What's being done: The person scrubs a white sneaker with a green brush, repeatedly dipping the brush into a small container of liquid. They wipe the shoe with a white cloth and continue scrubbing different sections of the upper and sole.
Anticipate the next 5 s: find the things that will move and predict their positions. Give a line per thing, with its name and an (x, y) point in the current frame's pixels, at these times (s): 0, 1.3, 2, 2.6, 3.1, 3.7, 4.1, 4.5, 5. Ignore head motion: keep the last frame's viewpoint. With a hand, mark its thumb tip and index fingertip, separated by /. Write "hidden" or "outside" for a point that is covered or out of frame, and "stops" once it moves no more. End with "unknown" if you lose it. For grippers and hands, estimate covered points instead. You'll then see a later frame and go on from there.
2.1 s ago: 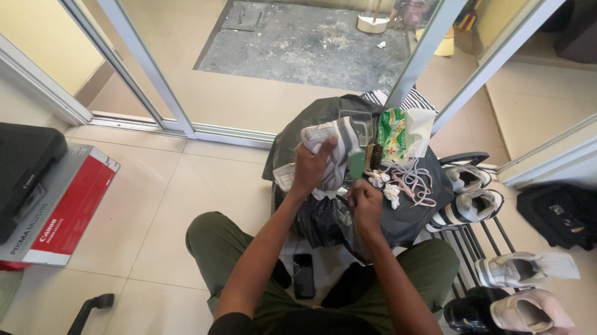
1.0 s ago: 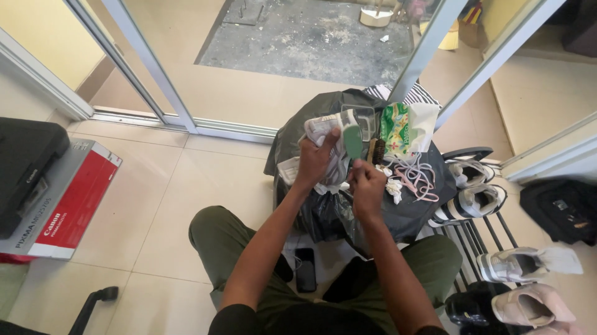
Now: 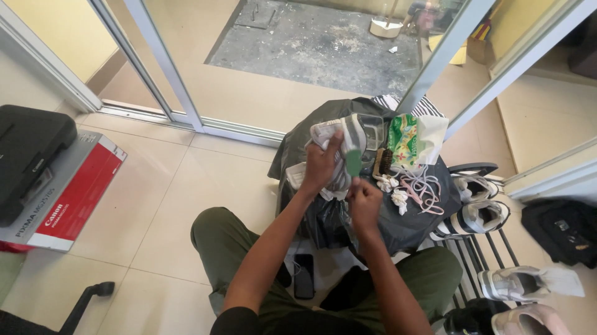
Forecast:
white and grey sneaker: (340, 154) (353, 153) (350, 153) (344, 150) (350, 153) (348, 155) (352, 157) (350, 157) (339, 152)
green scrub brush: (354, 170) (369, 167) (375, 149) (360, 170) (362, 176) (364, 144) (370, 139) (369, 151) (357, 150)
left hand: (345, 132)/(344, 152) (359, 136)/(352, 160) (357, 135)/(354, 149) (346, 132)/(344, 139) (352, 136)/(352, 146) (351, 136)/(351, 152) (356, 139)/(354, 158) (356, 133)/(353, 155) (334, 133)/(337, 145)
right hand: (356, 177)/(347, 198) (370, 172)/(359, 193) (376, 158)/(364, 179) (360, 176)/(351, 195) (363, 182)/(353, 203) (367, 157)/(358, 180) (375, 150)/(362, 174) (373, 163)/(363, 186) (362, 160)/(352, 182)

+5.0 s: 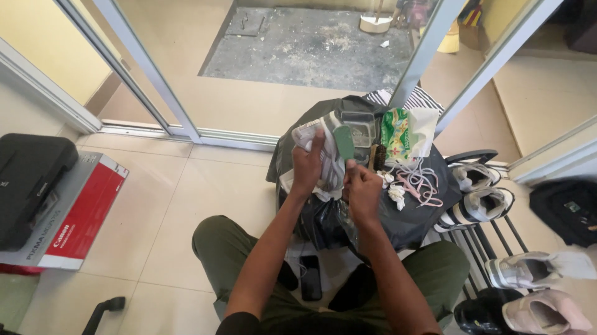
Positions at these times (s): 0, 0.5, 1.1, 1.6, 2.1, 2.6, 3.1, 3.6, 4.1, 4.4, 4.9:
green scrub brush: (346, 151) (337, 165) (343, 184) (351, 176) (348, 164) (347, 159) (322, 145) (330, 167) (321, 140) (319, 146) hidden
left hand: (321, 136)/(325, 148) (321, 133)/(326, 150) (327, 133)/(330, 140) (323, 135)/(324, 139) (325, 136)/(327, 141) (323, 137)/(326, 142) (335, 142)/(336, 156) (331, 137)/(332, 154) (327, 142)/(331, 155) (336, 145)/(338, 158) (332, 141)/(336, 149)
right hand: (351, 160)/(344, 183) (346, 174)/(342, 194) (346, 183)/(339, 204) (352, 174)/(345, 194) (356, 167)/(349, 185) (355, 163)/(347, 183) (350, 148)/(340, 171) (352, 163)/(341, 186) (351, 157)/(338, 179) (347, 154)/(334, 179) (353, 170)/(344, 194)

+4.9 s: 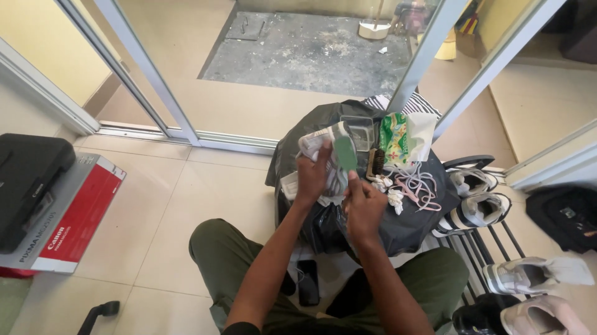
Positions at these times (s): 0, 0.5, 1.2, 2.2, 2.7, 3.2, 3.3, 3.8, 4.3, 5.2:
white and grey sneaker: (332, 160) (326, 160) (323, 150) (343, 161) (338, 172) (347, 165) (345, 164) (341, 169) (345, 162) (346, 181)
green scrub brush: hidden (369, 198) (395, 218) stops
white wiping cloth: (330, 200) (330, 200) (330, 202) (409, 130) (356, 147) (362, 180) (353, 188) (370, 161) (350, 182) (359, 162)
left hand: (332, 145)/(335, 152) (320, 143)/(324, 165) (316, 127)/(320, 135) (346, 140)/(341, 155) (346, 143)/(343, 159) (345, 145)/(348, 152) (344, 145)/(347, 150) (339, 147)/(340, 150) (343, 149)/(347, 153) (348, 159)/(348, 180)
right hand: (352, 173)/(343, 197) (379, 221)/(374, 229) (344, 207)/(337, 197) (405, 125)/(409, 103) (364, 161)/(357, 145) (354, 198)/(348, 184) (349, 204)/(344, 195) (380, 168)/(373, 156) (347, 200)/(341, 183) (373, 183)/(360, 165)

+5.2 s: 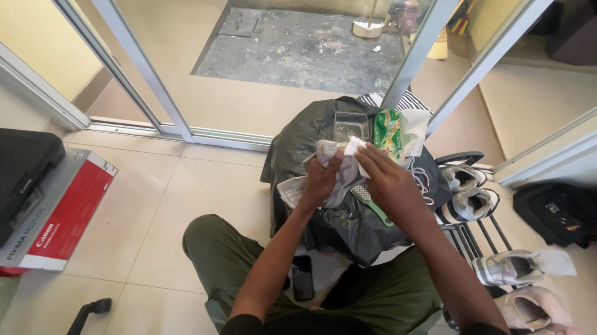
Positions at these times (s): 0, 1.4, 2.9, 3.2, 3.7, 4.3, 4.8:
white and grey sneaker: (341, 171) (320, 144) (345, 169) (346, 172) (343, 170) (343, 166) (334, 169)
green scrub brush: (370, 204) (370, 204) (377, 201) (381, 198) (394, 211) (345, 212) (353, 183)
white wiping cloth: (354, 149) (330, 198) (322, 208) stops
left hand: (343, 150)/(343, 170) (301, 117)/(318, 128) (340, 147)/(329, 167) (340, 156)/(321, 175) (333, 148)/(322, 173) (328, 142)/(322, 175) (320, 146)/(311, 178)
right hand: (368, 173)/(355, 155) (330, 210)/(315, 200) (372, 211)/(374, 201) (378, 204)/(377, 201) (393, 210)/(395, 207) (352, 206)/(358, 211) (359, 188)/(365, 190)

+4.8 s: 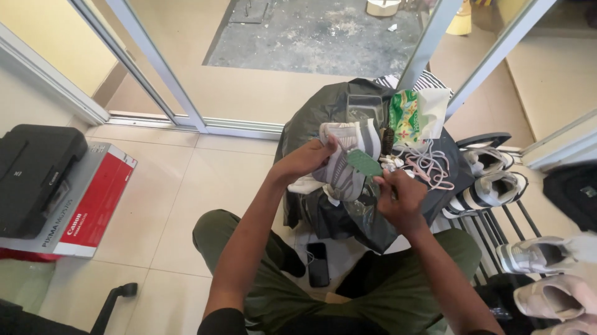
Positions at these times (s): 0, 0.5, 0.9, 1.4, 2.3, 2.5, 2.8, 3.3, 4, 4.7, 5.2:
white and grey sneaker: (350, 156) (338, 149) (340, 141) (341, 146) (347, 143) (347, 142) (345, 143) (346, 142) stops
green scrub brush: (370, 167) (403, 124) (381, 106) (365, 110) (362, 110) (366, 103) (412, 111) (369, 161) (370, 157) (359, 175) (365, 149)
left hand: (335, 132)/(325, 166) (324, 122)/(314, 160) (325, 112)/(319, 151) (317, 121)/(325, 149) (332, 122)/(321, 154) (336, 120)/(322, 150) (337, 127)/(319, 154) (336, 127)/(324, 159) (344, 130)/(333, 154) (338, 126)/(332, 149) (341, 123)/(334, 153)
right hand: (376, 177)/(382, 179) (404, 132)/(416, 133) (382, 112)/(390, 108) (371, 116)/(369, 113) (369, 117)/(367, 114) (377, 108)/(372, 107) (411, 121)/(421, 115) (374, 171)/(376, 166) (374, 170)/(373, 160) (362, 187)/(362, 180) (365, 159)/(365, 160)

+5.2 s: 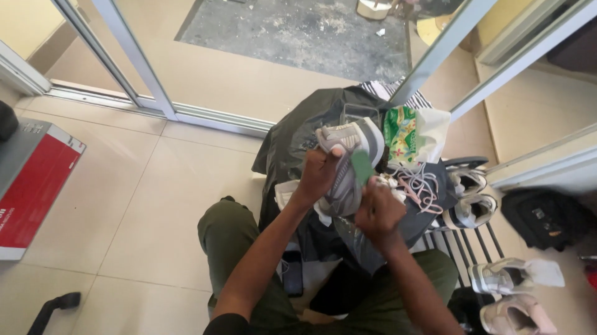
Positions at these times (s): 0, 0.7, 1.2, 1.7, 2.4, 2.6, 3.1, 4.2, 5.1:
white and grey sneaker: (350, 163) (349, 154) (347, 159) (354, 155) (348, 162) (346, 160) (345, 153) (331, 165) (330, 164)
green scrub brush: (364, 173) (349, 188) (340, 195) (345, 172) (360, 160) (444, 166) (415, 193) (381, 104) (373, 119)
left hand: (341, 144)/(329, 174) (332, 135)/(329, 171) (324, 136)/(330, 169) (326, 138)/(342, 162) (330, 133)/(337, 160) (322, 130)/(331, 160) (309, 131)/(323, 164) (294, 146)/(298, 172) (293, 146)/(304, 171)
right hand: (366, 186)/(365, 187) (349, 203)/(347, 200) (340, 209)/(339, 204) (345, 189)/(344, 183) (360, 176)/(362, 172) (438, 187)/(444, 181) (420, 207)/(420, 198) (384, 119)/(387, 116) (377, 131)/(382, 129)

